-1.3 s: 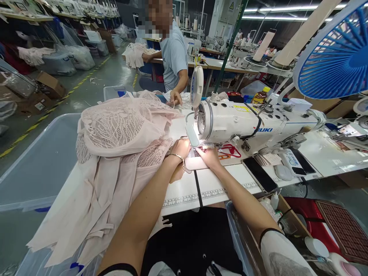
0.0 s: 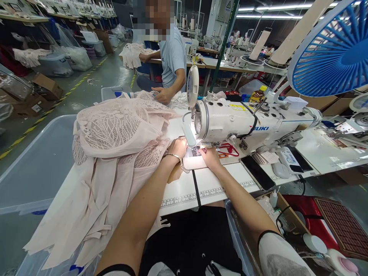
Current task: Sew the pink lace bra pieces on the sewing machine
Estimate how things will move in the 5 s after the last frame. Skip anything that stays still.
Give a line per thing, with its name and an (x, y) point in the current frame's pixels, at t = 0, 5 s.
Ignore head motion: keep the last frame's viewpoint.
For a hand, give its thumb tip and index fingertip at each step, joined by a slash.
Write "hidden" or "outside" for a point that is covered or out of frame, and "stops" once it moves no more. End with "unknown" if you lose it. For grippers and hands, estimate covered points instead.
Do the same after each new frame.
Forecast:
right hand: (200, 150)/(199, 153) (214, 179)/(202, 175)

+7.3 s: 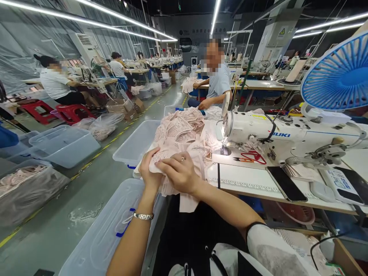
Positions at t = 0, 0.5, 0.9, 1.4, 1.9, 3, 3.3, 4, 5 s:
pink lace bra piece: (175, 161) (178, 226) (179, 216) (189, 229) (162, 213) (201, 215) stops
left hand: (158, 157)/(157, 149) (131, 210)/(138, 209) (144, 236)/(155, 222) (181, 214)/(184, 215) (179, 246)/(180, 244) (203, 214)/(196, 209) stops
right hand: (163, 169)/(156, 167) (203, 195)/(203, 200) (206, 229)/(206, 229) (187, 222)/(187, 218) (192, 247)/(190, 242) (205, 181)/(213, 191) stops

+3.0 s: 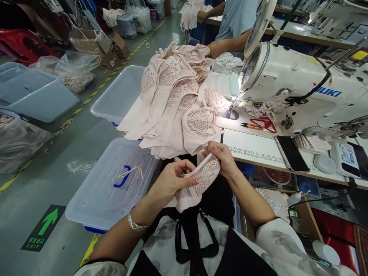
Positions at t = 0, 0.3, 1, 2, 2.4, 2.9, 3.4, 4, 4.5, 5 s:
pink lace bra piece: (198, 180) (198, 179) (197, 179) (198, 179) (199, 178) (200, 182) (192, 190) (194, 192) (168, 203) (182, 183)
left hand: (204, 183)/(194, 175) (206, 184)/(193, 176) (207, 183)/(195, 177) (207, 183)/(194, 176) (207, 183)/(197, 176) (200, 177)/(195, 179) (202, 181)/(197, 180) (200, 189)/(194, 184) (154, 196)/(151, 203) (168, 186)/(178, 169)
right hand: (210, 145)/(215, 157) (208, 146)/(214, 157) (206, 146)/(214, 157) (206, 145)/(212, 157) (207, 145)/(214, 156) (218, 143)/(223, 156) (200, 185)/(204, 186) (204, 189)/(206, 186) (202, 195)/(204, 191) (188, 164)/(180, 159)

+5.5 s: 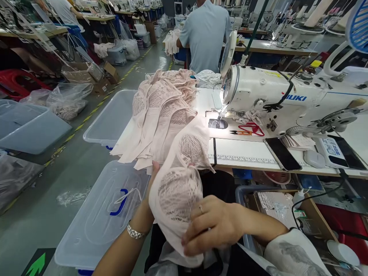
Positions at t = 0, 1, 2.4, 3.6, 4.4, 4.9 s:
pink lace bra piece: (177, 197) (162, 189) stops
pink lace bra piece: (181, 184) (184, 209) (189, 204) (190, 205) (192, 206) (193, 208)
left hand: (172, 165)/(186, 176) (175, 235)/(182, 225) (197, 206)/(189, 198) (196, 198)/(190, 199) (194, 199)/(180, 203) (196, 206)/(187, 203)
right hand: (196, 252)/(186, 255) (182, 186)/(186, 192) (197, 188)/(209, 184) (199, 187)/(211, 184) (203, 183)/(218, 180) (204, 180)/(217, 179)

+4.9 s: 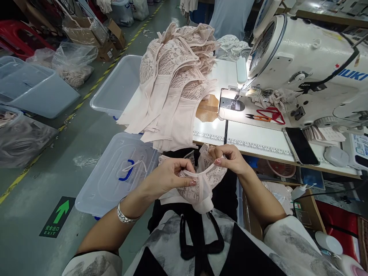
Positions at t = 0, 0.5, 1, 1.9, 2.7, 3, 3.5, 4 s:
pink lace bra piece: (197, 186) (165, 202) (184, 176) (180, 174) (180, 174) (180, 174) (180, 174) hidden
bundle of pink lace bra pieces: (171, 89) (171, 89) (171, 89) (171, 89) (154, 81) (144, 85) (121, 143) (153, 182)
right hand: (213, 160)/(226, 161) (199, 189)/(204, 191) (193, 159)/(195, 163) (192, 143)/(188, 145) (137, 53)/(138, 54) (140, 73)/(139, 71) (186, 157)/(188, 148) (180, 165)/(183, 161)

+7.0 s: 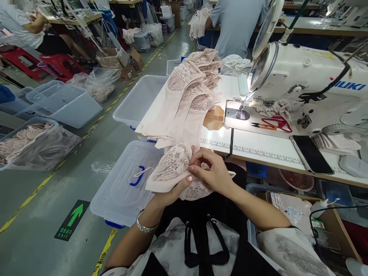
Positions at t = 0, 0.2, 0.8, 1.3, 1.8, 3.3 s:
bundle of pink lace bra pieces: (178, 172) (179, 171) (187, 169) (189, 170) (189, 169) (191, 175)
left hand: (194, 175)/(192, 151) (194, 175)/(195, 154) (175, 161)/(180, 152) (178, 163)/(180, 152) (178, 163)/(180, 153) (188, 165)/(186, 155)
right hand: (186, 165)/(192, 164) (185, 167)/(192, 163) (198, 150)/(201, 153) (200, 150)/(202, 158) (202, 149)/(200, 162) (193, 160)/(198, 158)

